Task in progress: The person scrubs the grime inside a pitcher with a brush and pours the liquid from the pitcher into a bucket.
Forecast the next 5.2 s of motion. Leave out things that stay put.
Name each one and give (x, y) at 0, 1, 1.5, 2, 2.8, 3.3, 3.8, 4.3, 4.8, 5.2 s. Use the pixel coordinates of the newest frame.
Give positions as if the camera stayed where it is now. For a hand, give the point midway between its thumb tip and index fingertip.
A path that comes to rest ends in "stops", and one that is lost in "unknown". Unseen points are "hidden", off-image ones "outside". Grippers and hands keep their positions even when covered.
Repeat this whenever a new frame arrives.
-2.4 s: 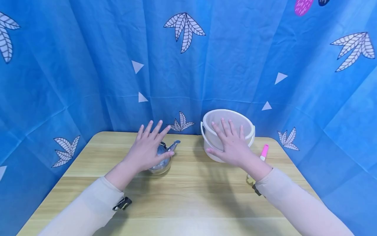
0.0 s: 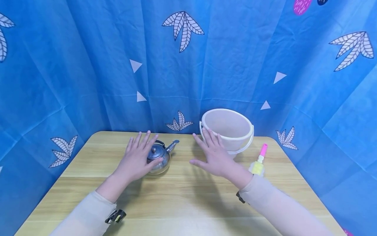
left hand: (157, 147) (151, 148) (148, 149) (146, 148) unknown
right hand: (189, 148) (177, 153) unknown

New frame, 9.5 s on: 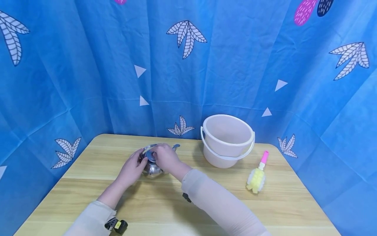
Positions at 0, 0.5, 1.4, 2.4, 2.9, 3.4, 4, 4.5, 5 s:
round steel teapot lid: (152, 155) (154, 155) (156, 154) (161, 157) (166, 160) (175, 162) (181, 163) (185, 165) (189, 167)
right hand: (149, 153) (151, 151) (154, 151) (159, 155) (163, 157) (172, 159) (178, 161) (182, 162) (186, 166)

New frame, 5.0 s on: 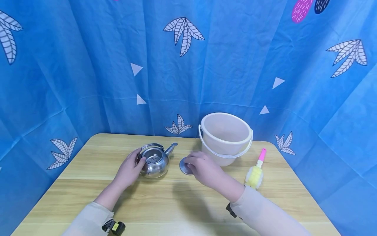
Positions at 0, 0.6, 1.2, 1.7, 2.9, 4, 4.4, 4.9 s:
round steel teapot lid: (187, 167) (193, 169) (199, 173) (205, 176) (211, 182) (216, 192) (217, 195) (217, 197)
right hand: (184, 165) (190, 168) (197, 173) (203, 175) (211, 183) (215, 194) (214, 196) (214, 198)

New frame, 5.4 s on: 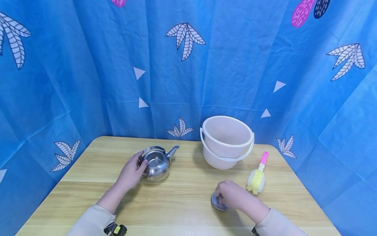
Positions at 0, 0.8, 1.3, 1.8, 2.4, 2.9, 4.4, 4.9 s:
right hand: (216, 202) (217, 202) (217, 202) (217, 201) (217, 197) (217, 194) (201, 179) (196, 176)

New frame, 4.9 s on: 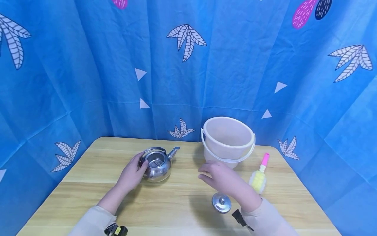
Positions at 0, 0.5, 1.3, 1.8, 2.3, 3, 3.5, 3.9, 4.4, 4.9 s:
right hand: (196, 177) (190, 173) (182, 170) (178, 167) (174, 166) (167, 164) (163, 164) (161, 163) (158, 162) (156, 162)

